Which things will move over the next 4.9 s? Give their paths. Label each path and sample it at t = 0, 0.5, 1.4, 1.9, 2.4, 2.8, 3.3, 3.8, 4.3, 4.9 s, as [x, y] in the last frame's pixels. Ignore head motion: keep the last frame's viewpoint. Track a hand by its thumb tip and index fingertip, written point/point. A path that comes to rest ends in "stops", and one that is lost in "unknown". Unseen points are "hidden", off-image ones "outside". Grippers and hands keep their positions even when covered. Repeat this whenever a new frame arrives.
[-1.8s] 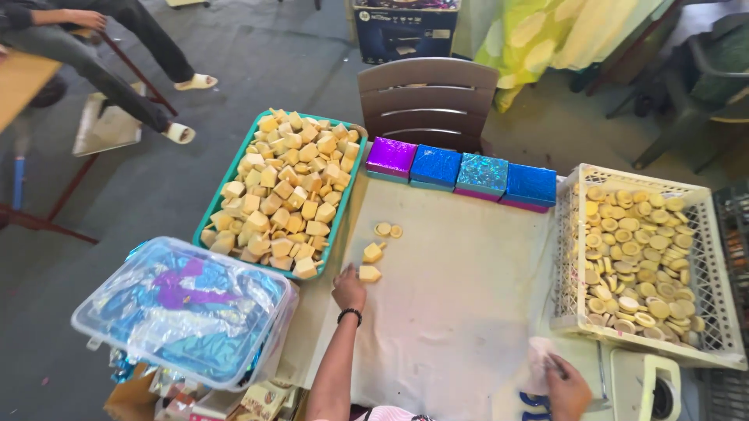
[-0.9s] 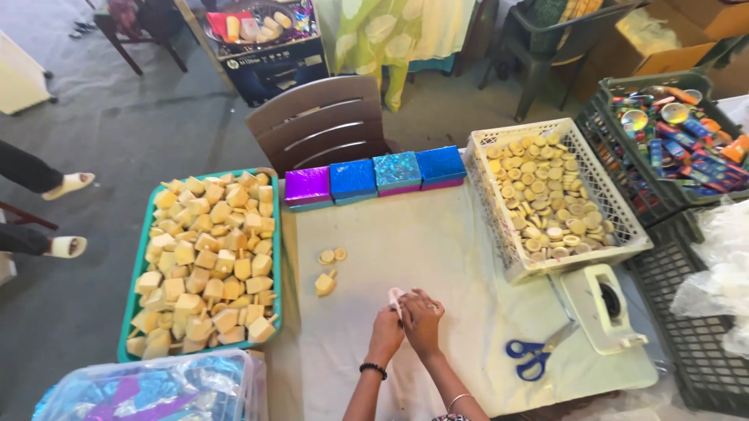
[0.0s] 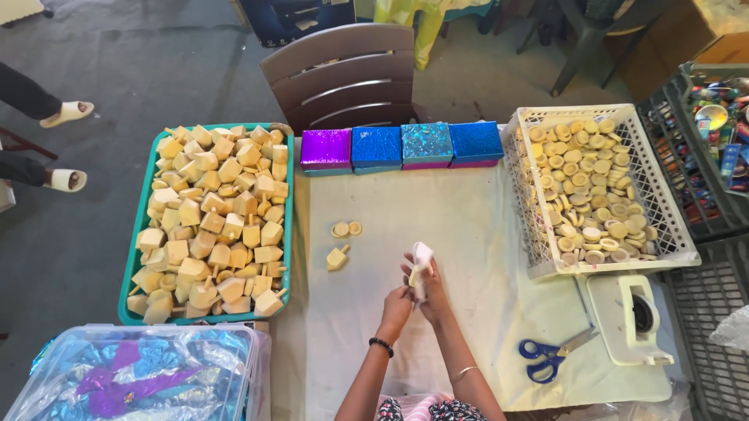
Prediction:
pale pink cloth: [423, 260] [419, 266] [402, 274] [405, 274] [418, 259] [415, 262] [411, 272] [458, 282] [438, 262] [432, 274]
wooden dreidel: [414, 278] [418, 289] [400, 289] [411, 276] [416, 277] [418, 279] [430, 282] [443, 286] [441, 282] [432, 279]
left hand: [413, 291]/[418, 298] [410, 302]/[413, 303] [398, 295]/[403, 295] [408, 294]/[406, 296] [419, 292]/[416, 292] [420, 289]/[426, 295] [417, 297]/[414, 299] [432, 293]/[435, 301] [437, 288]/[444, 300] [430, 286]/[429, 292]
right hand: [434, 263]/[418, 253] [439, 258]/[417, 264] [406, 285]/[399, 269] [404, 276]/[404, 256] [428, 258]/[415, 261] [412, 274]/[412, 265] [408, 276]/[402, 273] [458, 258]/[442, 269] [443, 255]/[439, 257] [461, 260]/[428, 250]

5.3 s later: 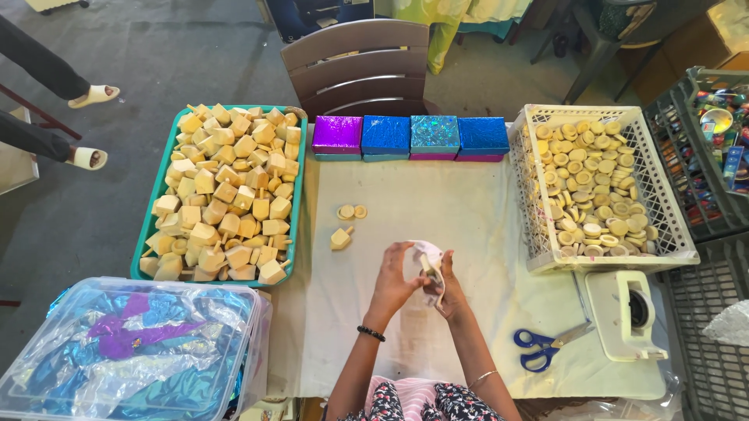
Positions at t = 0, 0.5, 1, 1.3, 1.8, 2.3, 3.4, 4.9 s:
pale pink cloth: [432, 262] [423, 269] [440, 244] [415, 257] [430, 267] [433, 263] [449, 253] [410, 263]
wooden dreidel: [426, 265] [422, 274] [413, 275] [411, 285] [425, 274] [419, 271] [410, 258] [411, 279]
left hand: [425, 280]/[410, 247] [438, 282]/[420, 264] [423, 268]/[415, 273] [401, 262]/[411, 282] [429, 260]/[423, 265] [408, 252]/[415, 271] [414, 265]/[408, 250] [423, 289]/[404, 267]
right hand: [455, 252]/[429, 261] [436, 254]/[423, 268] [473, 260]/[450, 235] [420, 272]/[413, 258] [441, 259]/[428, 276] [437, 258]/[431, 267] [464, 251]/[449, 262] [415, 264]/[409, 264]

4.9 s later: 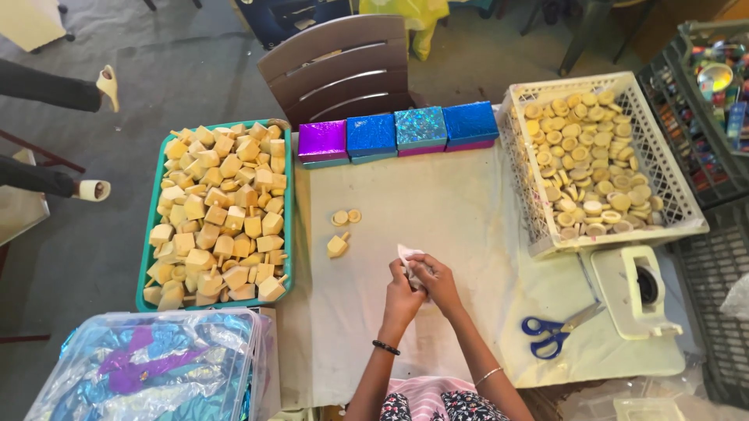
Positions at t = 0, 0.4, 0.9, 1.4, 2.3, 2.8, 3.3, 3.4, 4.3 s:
pale pink cloth: [408, 260] [428, 259] [439, 280] [430, 282] [434, 283] [401, 254] [452, 270] [451, 269] [458, 284]
wooden dreidel: [412, 275] [422, 281] [433, 287] [423, 284] [424, 278] [423, 276] [422, 273] [411, 266] [410, 273]
left hand: [425, 284]/[405, 263] [452, 294]/[444, 264] outside/[634, 392] unknown
right hand: [413, 260]/[407, 260] [434, 250]/[428, 249] [443, 264]/[436, 262] [430, 259]/[424, 259] [441, 257]/[434, 258] [403, 260]/[404, 258] [449, 240]/[452, 257] [457, 241]/[456, 257] [467, 270]/[462, 273]

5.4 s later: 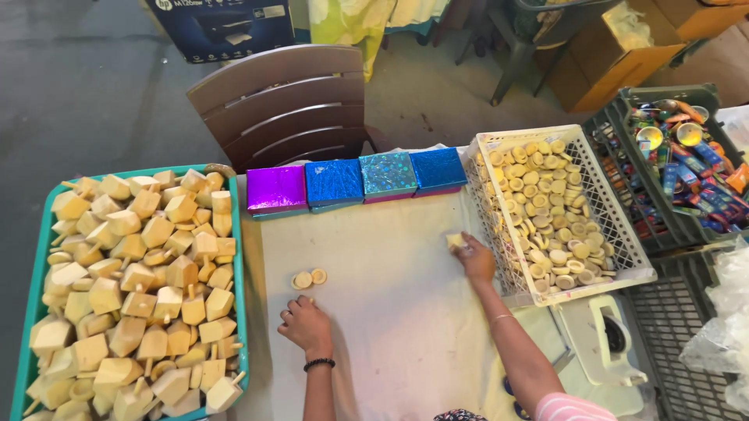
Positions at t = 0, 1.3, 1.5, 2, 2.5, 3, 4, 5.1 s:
pale pink cloth: hidden [377, 341] [379, 361] [406, 358] [400, 360] [385, 366] [376, 352] [399, 358]
wooden dreidel: [304, 304] [374, 388] [381, 390] [401, 395] hidden hidden hidden hidden
left hand: [314, 302]/[305, 302] [365, 341]/[370, 330] [382, 344]/[388, 334] [396, 362]/[400, 352] [390, 364]/[391, 350] [371, 352]/[374, 342] [371, 353]/[372, 340] [396, 374]/[399, 345]
right hand: [456, 248]/[468, 234] [421, 337]/[422, 325] [392, 361]/[391, 352] [419, 334]/[406, 337] [416, 343]/[402, 346] [396, 356]/[386, 353] [390, 350]/[383, 343] [418, 331]/[402, 332]

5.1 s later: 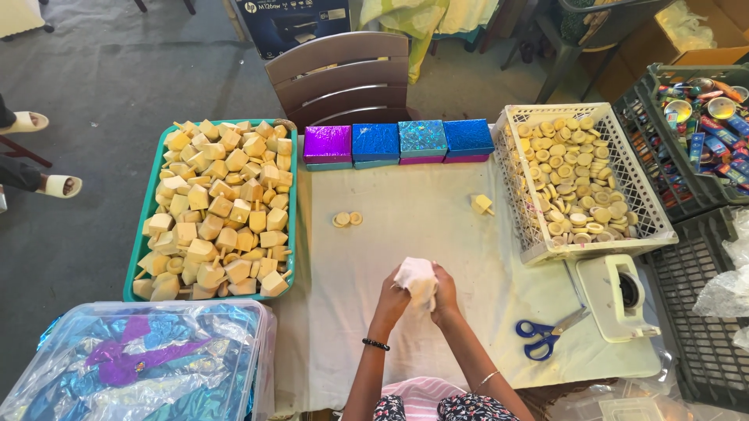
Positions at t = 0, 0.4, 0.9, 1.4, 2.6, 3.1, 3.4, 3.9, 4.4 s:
pale pink cloth: [417, 280] [431, 282] [437, 264] [411, 259] [426, 303] [454, 287] [474, 271] [475, 266] [466, 265]
wooden dreidel: hidden hidden [411, 279] [400, 276] [398, 274] [457, 252] [479, 236] [489, 221] [489, 221]
small wooden disc: [356, 218] [356, 218] [356, 218] [356, 218] [356, 218] [356, 218] [356, 218] [356, 218] [359, 232]
left hand: [413, 286]/[416, 264] [431, 290]/[433, 273] [417, 287]/[406, 261] [406, 283]/[403, 258] [401, 291]/[409, 273] [370, 279]/[372, 272] [366, 278]/[367, 272] [350, 250]/[348, 230] [362, 243]/[357, 229]
right hand: [435, 262]/[421, 265] [446, 265]/[432, 267] [452, 245]/[444, 248] [425, 263]/[418, 256] [425, 278]/[419, 294] [468, 274]/[458, 273] [487, 260]/[481, 256] [484, 248]/[482, 253] [476, 255]/[473, 255]

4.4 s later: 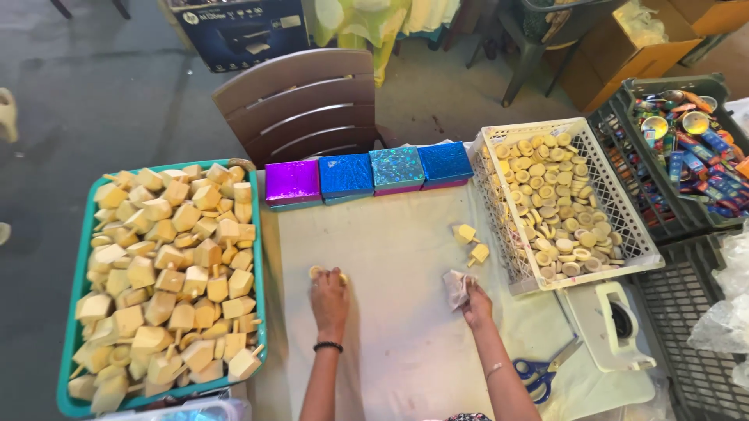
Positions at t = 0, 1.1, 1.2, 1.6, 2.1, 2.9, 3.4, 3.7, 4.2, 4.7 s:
pale pink cloth: [456, 289] [406, 316] [404, 315] [406, 309] [406, 309] [412, 311] [406, 331] [414, 309] [412, 330] [412, 329]
small wooden disc: hidden [395, 326] [395, 326] [398, 320] [400, 313] [403, 316] [406, 322] [401, 317] [410, 317] [408, 316]
small wooden disc: [342, 280] [327, 295] stops
left hand: [345, 286]/[338, 271] [394, 326]/[390, 318] [395, 325]/[390, 318] [396, 323]/[396, 312] [397, 322]/[394, 312] [403, 326]/[396, 317] [400, 328]/[399, 316] [402, 326]/[397, 315] stops
right hand: [466, 279]/[463, 277] [412, 324]/[412, 310] [408, 330]/[405, 314] [402, 322]/[404, 308] [405, 312]/[406, 301] [408, 314]/[409, 306] [410, 313]/[406, 309] [408, 322]/[413, 308] [415, 314]/[412, 310] [416, 315]/[414, 306]

